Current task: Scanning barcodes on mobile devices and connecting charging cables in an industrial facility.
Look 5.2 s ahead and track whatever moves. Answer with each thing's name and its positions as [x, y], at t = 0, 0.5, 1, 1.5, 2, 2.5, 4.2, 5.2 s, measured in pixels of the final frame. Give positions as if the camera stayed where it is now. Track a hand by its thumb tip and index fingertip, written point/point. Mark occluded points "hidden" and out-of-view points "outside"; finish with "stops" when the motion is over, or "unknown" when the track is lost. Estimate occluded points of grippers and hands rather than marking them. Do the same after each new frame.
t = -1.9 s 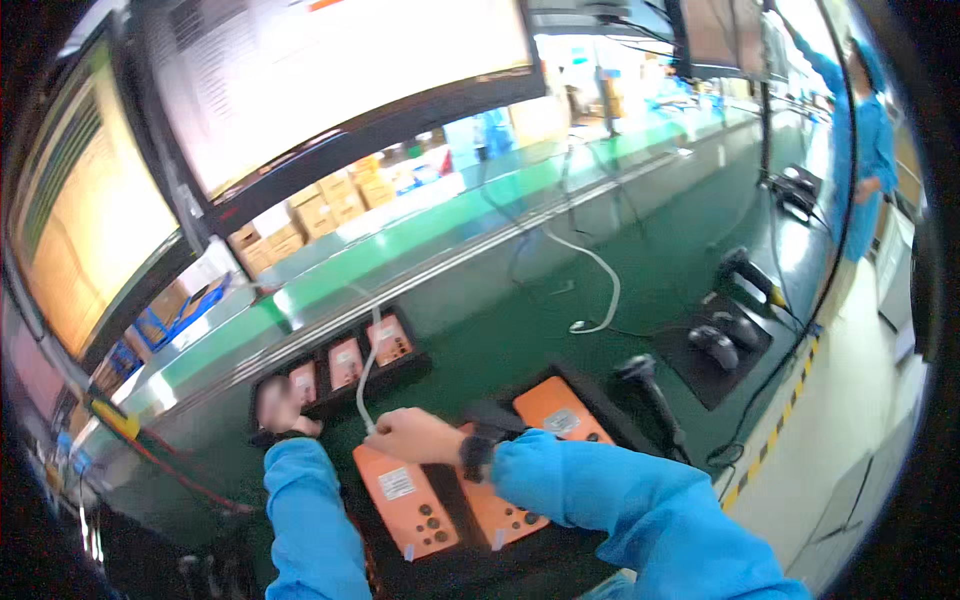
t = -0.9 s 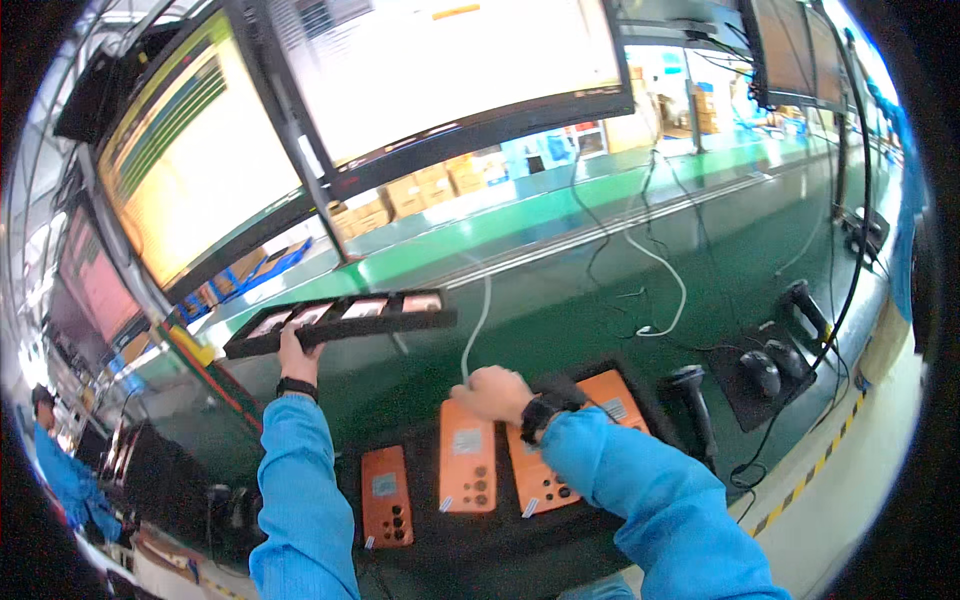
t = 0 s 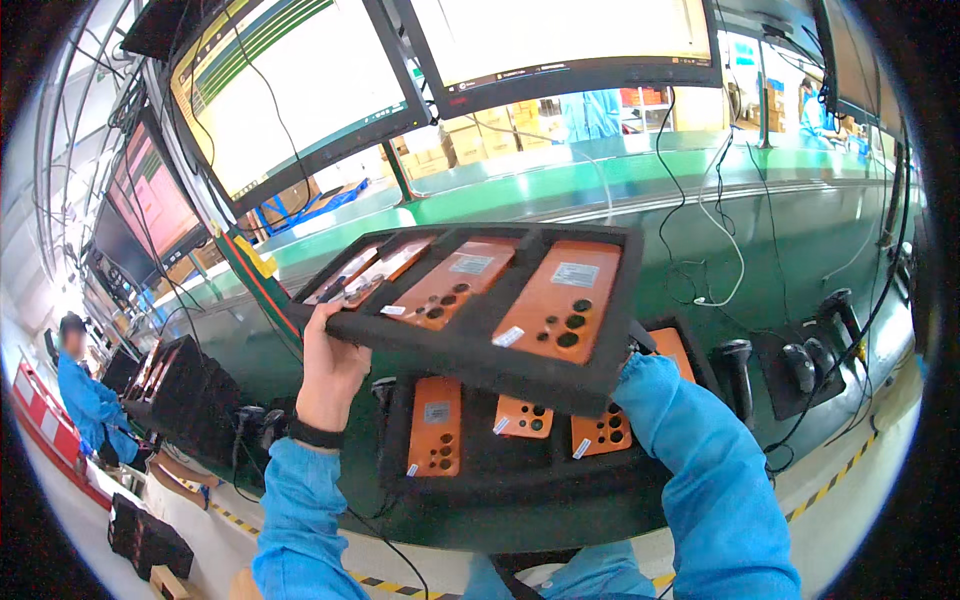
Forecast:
black foam tray of phones: [458, 300] [482, 411] [491, 385] [576, 408] stops
orange smartphone: [561, 300] [624, 433] [634, 378] [692, 395] [692, 395] [692, 395] [692, 395] [728, 383]
orange smartphone: [342, 276] [339, 344] [340, 371] [441, 387] stops
white charging cable: [606, 187] [560, 243] [503, 280] stops
white charging cable: [739, 262] [739, 262] [739, 262] [739, 262] [739, 262] [739, 262] [745, 273] [775, 259]
black barcode scanner: [738, 372] [738, 372] [738, 372] [742, 371] [780, 364] [747, 393] hidden [758, 406]
left hand: [336, 301]/[347, 295] [336, 421]/[353, 390] [383, 441]/[393, 415] [498, 511]/[510, 515] [700, 363]/[670, 301] [705, 368]/[683, 304] [682, 359]/[661, 342] [735, 333]/[734, 318]
right hand: [548, 337]/[557, 341] [666, 400]/[676, 404] [677, 268]/[689, 276] [740, 365]/[761, 358] [780, 364]/[776, 365] [746, 400]/[745, 409] [719, 315]/[713, 296] [766, 296]/[762, 267]

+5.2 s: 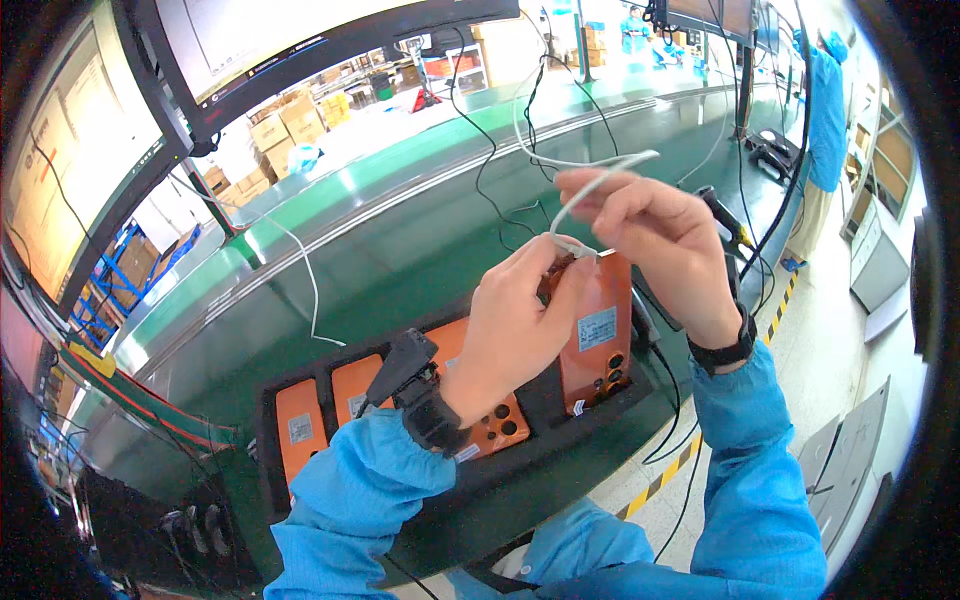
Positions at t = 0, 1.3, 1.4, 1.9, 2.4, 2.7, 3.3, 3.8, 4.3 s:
orange smartphone: [595, 333] [607, 341] [605, 342] [602, 354] [545, 332] [517, 313] stops
white charging cable: [315, 292] [315, 292] [315, 292] [315, 292] [315, 292] [315, 292] [315, 292] [315, 292] [339, 297]
white charging cable: [607, 172] [683, 203] [675, 205] [661, 198] [528, 205] [505, 214] stops
left hand: [584, 271]/[578, 255] [617, 305]/[606, 280] [618, 305]/[605, 280] [515, 330]/[493, 307] [306, 392]/[293, 376] [292, 406]/[278, 395] stops
right hand: [610, 220]/[593, 188] [631, 251]/[621, 245] [624, 261]/[615, 255] [612, 254]/[602, 253] [506, 262]/[502, 234] [368, 315]/[383, 300] [476, 350]/[497, 372] [380, 296]/[400, 288] [366, 351]/[366, 336]

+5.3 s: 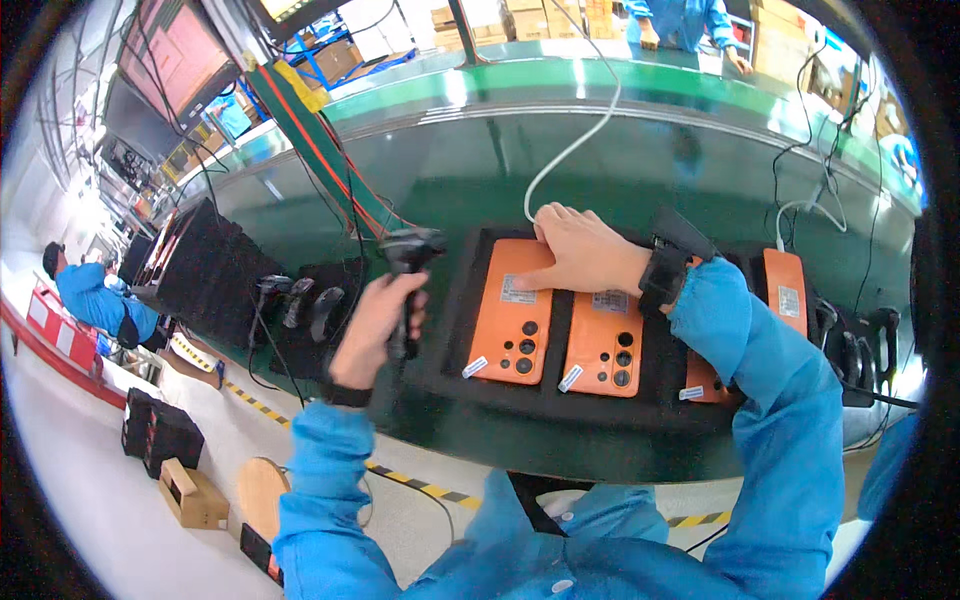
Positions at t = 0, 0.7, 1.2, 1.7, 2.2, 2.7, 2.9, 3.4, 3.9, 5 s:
orange smartphone: [513, 310] [513, 310] [513, 310] [513, 310] [513, 310] [523, 308] [532, 289] [502, 323] [500, 342] [534, 245]
white charging cable: [570, 148] [566, 151] [570, 148] [557, 160] [567, 151] [595, 147] [605, 145] [602, 142] [621, 198] [566, 123]
black barcode scanner: [406, 282] [449, 312] [451, 300] [437, 284] [445, 274] stops
left hand: [420, 276]/[427, 282] [464, 303]/[480, 324] [465, 280]/[486, 310] [450, 279]/[447, 288] [519, 312]/[508, 290] [539, 281]/[504, 253] [542, 280]/[517, 256] [511, 284]/[493, 246] [522, 335]/[500, 284] [486, 277]/[470, 250]
right hand: [521, 286]/[551, 242] [532, 271]/[545, 239] [522, 285]/[553, 240] [522, 290]/[536, 254] [523, 282]/[543, 252] [569, 244]/[570, 237] [567, 236]/[571, 226] [547, 227]/[529, 222] [520, 319]/[513, 312] [815, 336]/[822, 305]

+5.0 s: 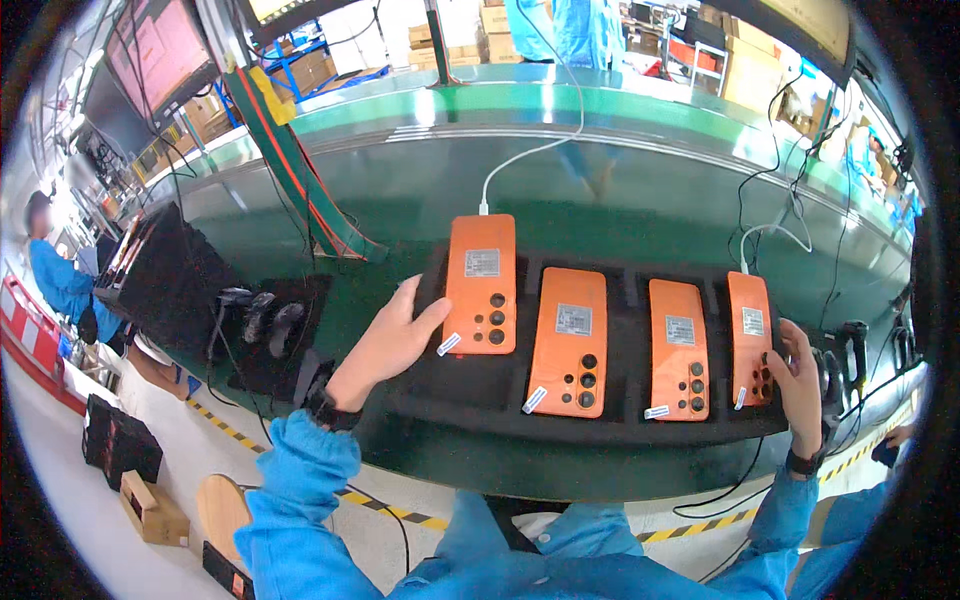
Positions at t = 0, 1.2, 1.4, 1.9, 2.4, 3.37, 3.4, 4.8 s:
black foam tray of phones: [615, 348] [619, 346] [616, 341] [622, 335] [630, 335] stops
left hand: [443, 302]/[427, 273] [386, 310]/[416, 302] [400, 306]/[435, 293] [418, 298]/[431, 272] [649, 340]/[658, 297] [643, 304]/[643, 277] [638, 286]/[633, 259] [606, 262]/[603, 246]
right hand: [776, 352]/[782, 322] [776, 333]/[748, 329] [770, 333]/[741, 329] [776, 320]/[747, 319] [740, 323]/[722, 314] [647, 273]/[654, 250] [646, 274]/[653, 249] [633, 262]/[654, 260]

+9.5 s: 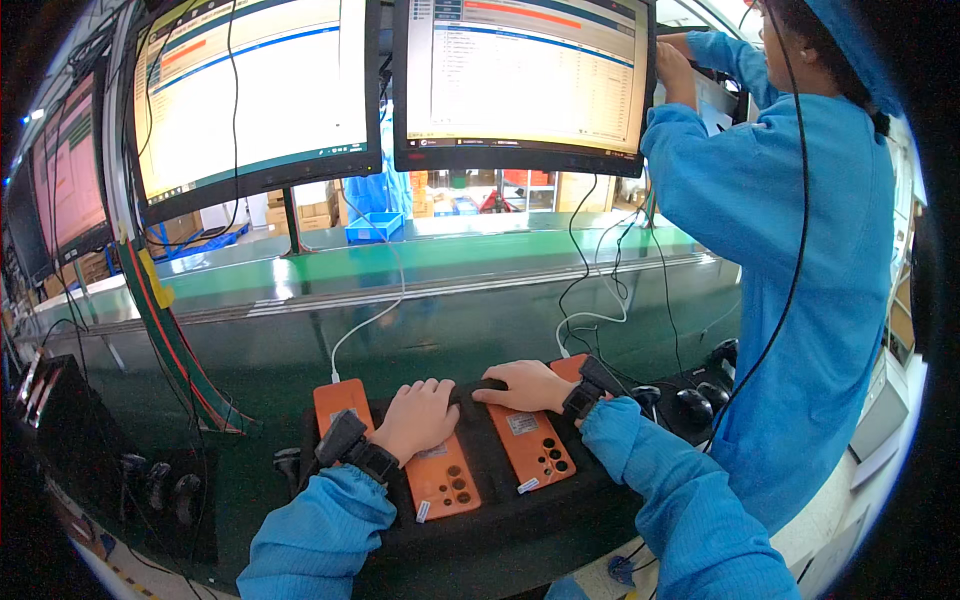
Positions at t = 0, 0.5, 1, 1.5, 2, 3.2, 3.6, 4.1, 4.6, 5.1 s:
orange smartphone: [571, 369] [571, 369] [571, 369] [571, 369] [571, 369] [602, 397] [603, 403] [596, 411] stops
white charging cable: [585, 313] [585, 313] [585, 313] [585, 313] [585, 313] [602, 296] [606, 292] [687, 336] [700, 352] [653, 359]
black barcode scanner: [646, 399] [646, 399] [646, 399] [646, 399] [646, 399] hidden hidden hidden [655, 408] [572, 432]
right hand: [477, 398]/[491, 386] [477, 398]/[490, 385] [477, 398]/[490, 385] [478, 398]/[491, 385] [477, 398]/[493, 387] [567, 334]/[574, 343] [577, 322]/[584, 337] [645, 377]/[662, 380] [654, 413]/[669, 402] [605, 421]/[619, 402]

